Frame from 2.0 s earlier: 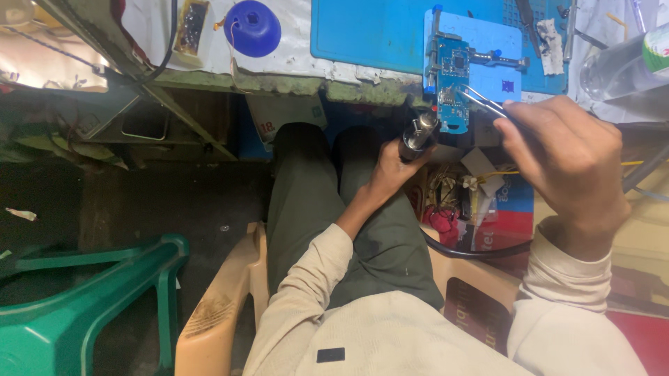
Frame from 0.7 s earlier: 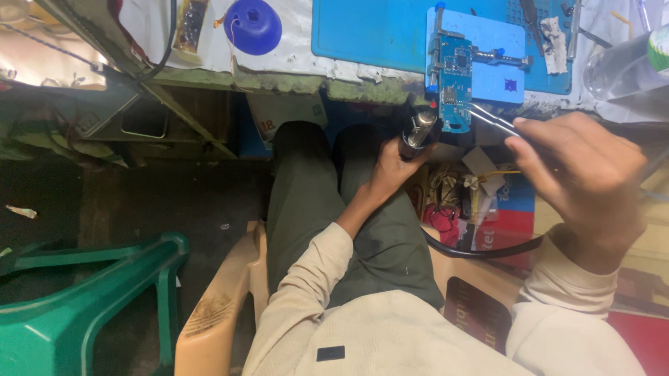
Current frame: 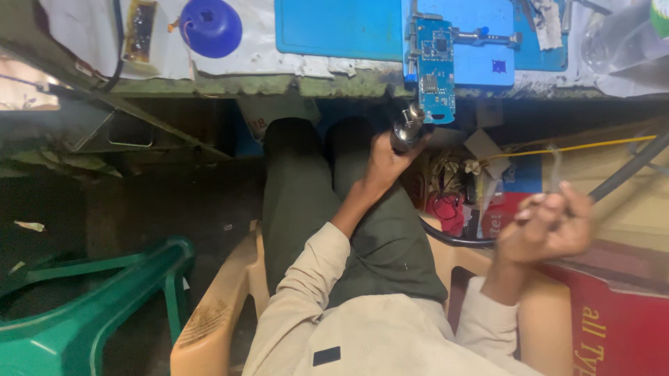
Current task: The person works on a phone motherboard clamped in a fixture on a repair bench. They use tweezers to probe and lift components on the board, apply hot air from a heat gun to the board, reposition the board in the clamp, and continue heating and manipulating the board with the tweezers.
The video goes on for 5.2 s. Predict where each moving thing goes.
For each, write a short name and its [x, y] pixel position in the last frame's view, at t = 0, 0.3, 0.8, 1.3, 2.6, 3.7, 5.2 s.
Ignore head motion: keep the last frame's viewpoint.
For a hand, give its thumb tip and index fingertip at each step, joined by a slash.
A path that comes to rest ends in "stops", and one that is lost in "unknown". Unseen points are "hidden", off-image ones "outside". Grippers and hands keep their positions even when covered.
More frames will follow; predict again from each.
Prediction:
hot air gun with black handle: [405, 134] [399, 139] [395, 140] [393, 141] [473, 196] [357, 213] [380, 180]
curved metal tweezers: [553, 183] [439, 203] [420, 206] [416, 205] hidden [573, 223] [534, 216]
left hand: [427, 141]/[418, 136] [421, 144]/[410, 143] [417, 144]/[406, 142] [418, 144]/[408, 139] [482, 250]/[477, 211] [306, 357]/[313, 307] [362, 281]/[346, 255]
right hand: [556, 197]/[565, 188] [441, 215]/[446, 206] [419, 219]/[427, 210] [416, 220]/[423, 210] [437, 257]/[445, 239] [537, 260]/[542, 224] [502, 250]/[508, 233]

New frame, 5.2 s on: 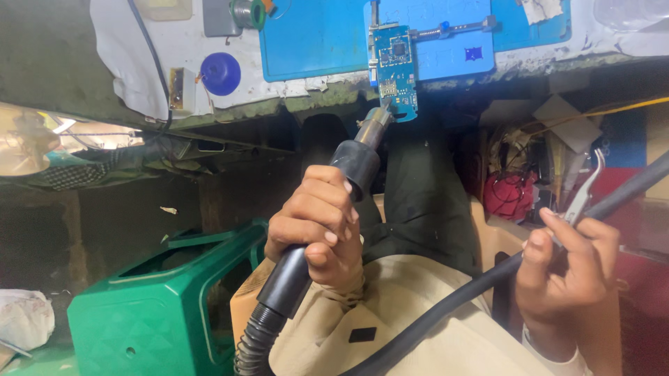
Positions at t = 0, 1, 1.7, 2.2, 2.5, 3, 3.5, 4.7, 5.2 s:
hot air gun with black handle: [347, 175] [353, 174] [354, 172] [345, 177] [276, 223] [266, 220] [307, 208] [338, 158] [354, 148]
curved metal tweezers: [581, 198] [575, 194] [575, 194] [574, 194] [553, 182] [543, 180] [538, 182] [541, 182] [545, 183]
left hand: [317, 256]/[326, 236] [329, 253]/[333, 233] [333, 249]/[333, 233] [320, 263]/[324, 244] [243, 360]/[259, 313] [237, 348]/[252, 306] [283, 324]/[292, 289] [333, 230]/[325, 217] [348, 210]/[343, 205]
right hand: [538, 235]/[551, 218] [536, 230]/[547, 213] [537, 233]/[548, 217] [536, 230]/[546, 215] [522, 219]/[527, 207] [513, 216]/[519, 203] [511, 217]/[518, 201] [515, 217]/[519, 206] [521, 218]/[525, 204]

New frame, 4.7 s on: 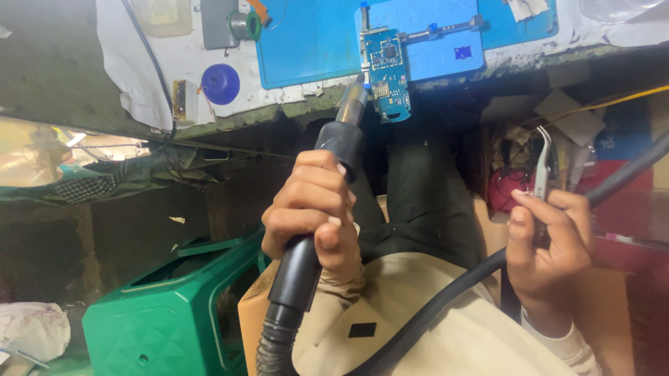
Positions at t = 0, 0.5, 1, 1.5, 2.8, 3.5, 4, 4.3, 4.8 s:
hot air gun with black handle: [334, 159] [350, 148] [249, 177] [292, 146] [297, 125] [301, 120] [300, 119] [298, 120] [301, 155]
curved metal tweezers: [541, 175] [545, 177] [535, 131] [445, 69] [451, 75] [448, 79] [451, 78] [467, 86] [497, 150]
left hand: [331, 228]/[325, 217] [346, 208]/[342, 205] [267, 265]/[262, 249] [344, 199]/[327, 195] [347, 173]/[329, 167] [351, 166]/[332, 162] [351, 167]/[333, 161] [349, 169]/[331, 164] [357, 241]/[331, 217]
right hand: [517, 212]/[521, 201] [523, 212]/[526, 199] [539, 166]/[552, 141] [464, 78]/[454, 65] [471, 84]/[458, 67] [470, 88]/[456, 71] [471, 89]/[460, 71] [486, 101]/[479, 81] [502, 164]/[502, 142]

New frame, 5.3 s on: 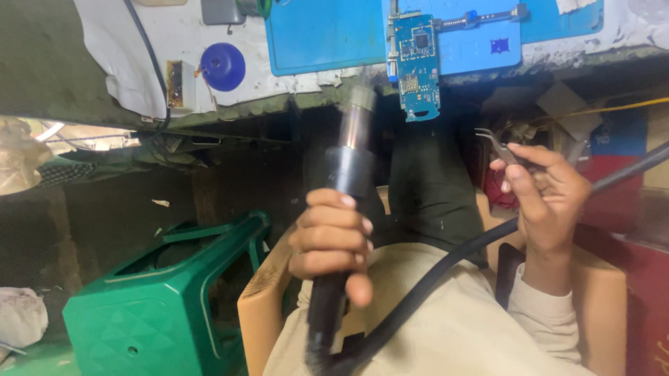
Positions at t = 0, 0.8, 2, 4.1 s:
hot air gun with black handle: [347, 182] [369, 187] [371, 183] [352, 182]
curved metal tweezers: [507, 156] [520, 153] [532, 152] [323, 296]
clear plastic bottle: [650, 8] [650, 8] [650, 8] outside
left hand: [367, 309]/[354, 260] [371, 293]/[363, 261] [364, 283]/[357, 253] [377, 275]/[360, 262]
right hand: [512, 169]/[513, 153] [523, 168]/[527, 150] [534, 169]/[539, 152] outside

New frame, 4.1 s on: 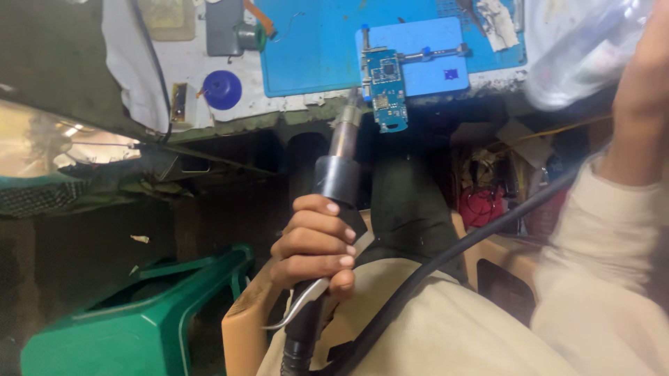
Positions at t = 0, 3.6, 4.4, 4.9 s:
hot air gun with black handle: [334, 188] [338, 171] [325, 165] [329, 154]
curved metal tweezers: [309, 296] [322, 255] [456, 168] [517, 128]
clear plastic bottle: [587, 50] [610, 22] stops
left hand: [360, 272]/[344, 262] [364, 257]/[349, 238] [321, 282]/[315, 218] [287, 259]/[298, 209]

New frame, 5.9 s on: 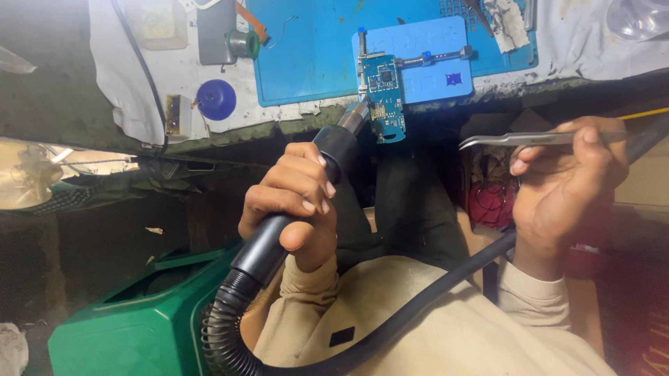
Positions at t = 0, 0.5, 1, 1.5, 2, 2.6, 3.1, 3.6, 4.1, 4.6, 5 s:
curved metal tweezers: [538, 139] [469, 101] [449, 91] [445, 92] [447, 92] [445, 93] [450, 90] [441, 92] stops
right hand: [590, 137]/[565, 143] [493, 95]/[485, 100] [474, 81]/[459, 84] [473, 83]/[457, 85] [473, 84]/[460, 86] [469, 84]/[455, 87] [475, 82]/[463, 83] [467, 84]/[454, 85] stops

